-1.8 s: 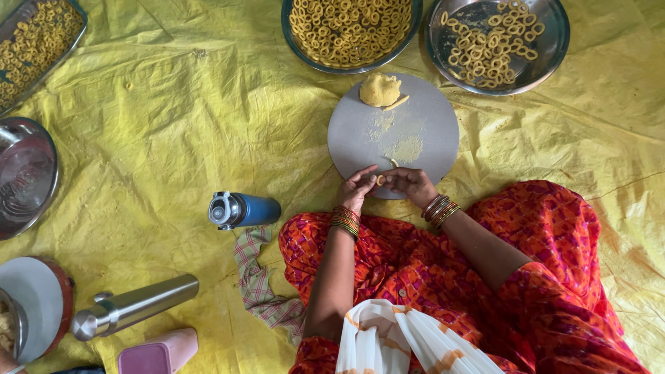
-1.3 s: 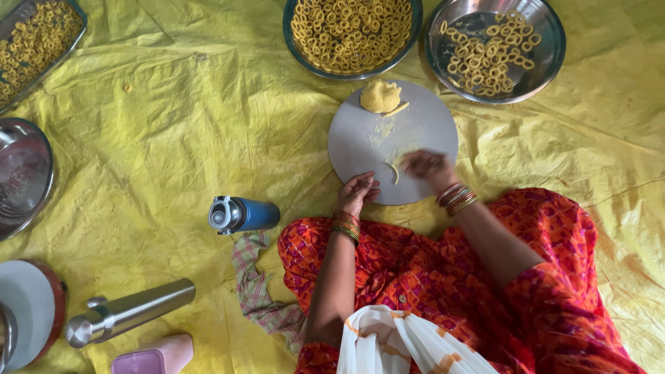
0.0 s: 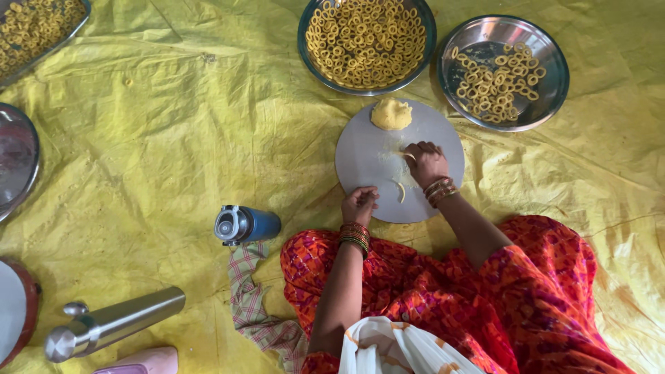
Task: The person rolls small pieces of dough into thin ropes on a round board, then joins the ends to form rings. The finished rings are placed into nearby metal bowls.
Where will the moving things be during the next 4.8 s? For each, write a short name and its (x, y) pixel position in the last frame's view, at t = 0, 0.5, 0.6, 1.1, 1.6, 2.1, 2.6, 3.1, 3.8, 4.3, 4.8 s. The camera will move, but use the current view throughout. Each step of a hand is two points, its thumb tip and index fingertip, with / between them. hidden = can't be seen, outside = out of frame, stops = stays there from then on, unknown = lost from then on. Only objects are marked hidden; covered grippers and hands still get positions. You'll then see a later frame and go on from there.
yellow dough rope: (408, 155) (401, 185) (403, 183) (392, 171) (385, 172) (378, 173) (385, 162) (389, 164) (395, 167) (400, 174) (395, 147)
left hand: (375, 192)/(376, 189) (373, 192)/(375, 189) (372, 192)/(374, 188) (372, 191)/(373, 189) (370, 156)/(369, 156) (343, 132)/(340, 129) (346, 134)/(343, 132) (349, 138)/(347, 136) stops
right hand: (407, 157)/(407, 152) (403, 188)/(403, 183) (406, 186)/(405, 181) (388, 169)/(418, 145) (373, 210)/(397, 180) (361, 206)/(389, 174) (371, 184)/(401, 157) (375, 157)/(410, 134) (377, 192)/(389, 169) (414, 192)/(419, 175) (388, 163)/(417, 134)

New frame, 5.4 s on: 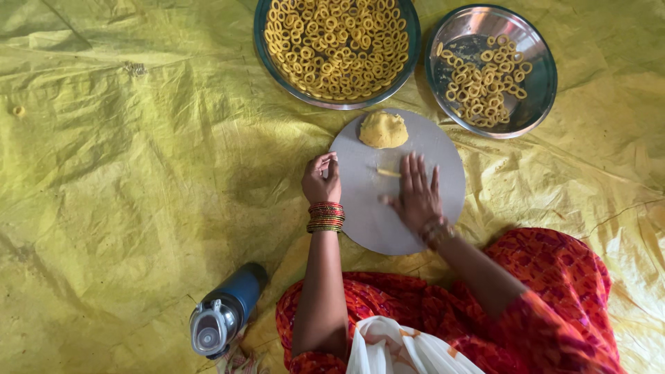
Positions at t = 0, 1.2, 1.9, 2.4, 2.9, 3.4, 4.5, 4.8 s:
yellow dough rope: (394, 175) (399, 191) (400, 205) (396, 207) (396, 201) (384, 186) (389, 183) (393, 205)
right hand: (380, 194)/(408, 155) (353, 219)/(373, 176) (354, 255)/(370, 207) (357, 252)/(376, 205) (355, 244)/(374, 198) (367, 200)/(393, 163) (377, 191)/(405, 157) (380, 240)/(402, 197)

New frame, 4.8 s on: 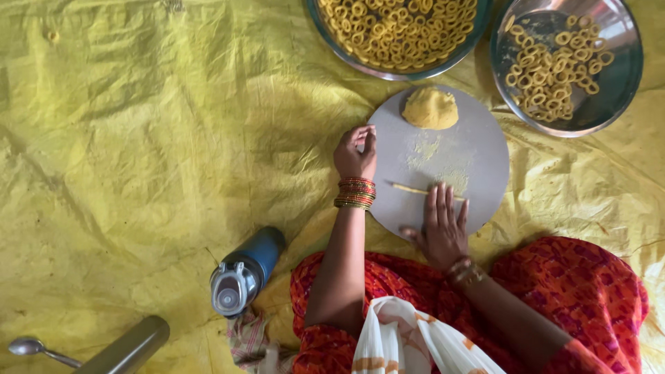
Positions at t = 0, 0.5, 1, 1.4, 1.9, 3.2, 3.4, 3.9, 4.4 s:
yellow dough rope: (425, 192) (439, 183) (437, 180) (429, 203) (430, 193) (424, 206) (425, 178) (427, 199) (432, 197)
right hand: (404, 226)/(436, 185) (374, 194)/(400, 153) (373, 192)/(398, 150) (368, 234)/(389, 187) (385, 230)/(410, 183) (400, 245)/(427, 201) (413, 188)/(445, 153) (416, 226)/(445, 186) (428, 232)/(459, 189)

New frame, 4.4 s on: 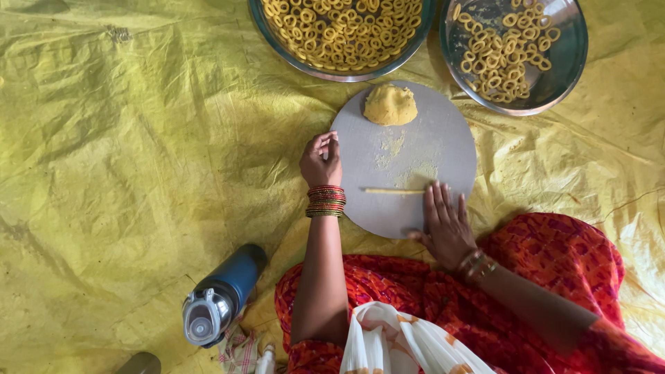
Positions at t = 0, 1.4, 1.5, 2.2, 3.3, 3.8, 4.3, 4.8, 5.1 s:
yellow dough rope: (405, 192) (411, 155) (409, 161) (405, 191) (382, 208) (387, 204) (392, 199) stops
left hand: (335, 137)/(333, 134) (332, 135)/(330, 132) (333, 135)/(331, 132) (338, 139)/(335, 135) (365, 203)/(365, 196) (368, 200)/(365, 193) (373, 207)/(372, 195) (361, 201)/(360, 192) (368, 204)/(366, 191)
right hand: (405, 228)/(429, 181) (348, 183)/(367, 136) (344, 197)/(364, 152) (362, 254)/(367, 212) (384, 211)/(383, 200) (391, 217)/(389, 211) (394, 219)/(391, 212) (402, 202)/(400, 180) (394, 202)/(382, 191)

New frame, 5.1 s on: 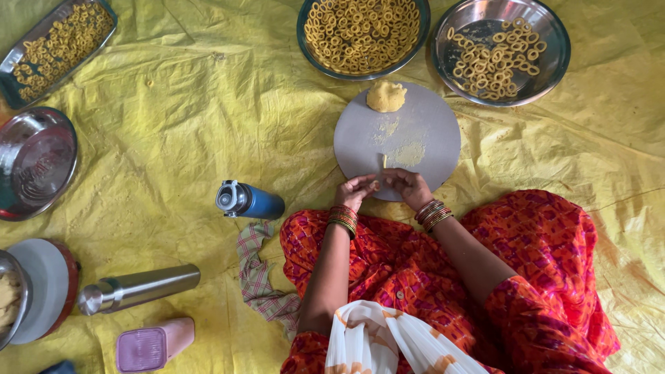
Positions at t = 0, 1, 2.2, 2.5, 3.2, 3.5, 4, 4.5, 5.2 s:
yellow dough rope: (386, 163) (386, 163) (385, 166) (386, 168) (375, 175) (381, 171) (391, 164) (397, 165) (397, 165)
small dough ring: (376, 184) (453, 82) hidden hidden hidden hidden hidden hidden hidden
right hand: (392, 181)/(383, 172) (458, 99)/(456, 98) (397, 169)/(391, 165) (400, 172)/(394, 164) (387, 180)/(382, 178) (396, 173)/(388, 174) (399, 168)/(393, 163) stops

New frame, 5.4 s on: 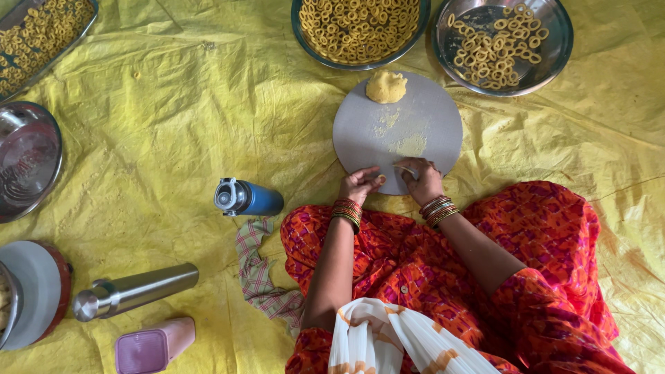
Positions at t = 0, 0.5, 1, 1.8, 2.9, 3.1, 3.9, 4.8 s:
yellow dough rope: (403, 168) (400, 168) (397, 167) (391, 178) stops
right hand: (404, 174)/(398, 163) (393, 175)/(388, 165) (412, 154)/(407, 151) (403, 177)/(402, 172) (395, 182)/(393, 174) (391, 182)/(388, 175) (391, 180)/(396, 175) (398, 176)/(393, 175)

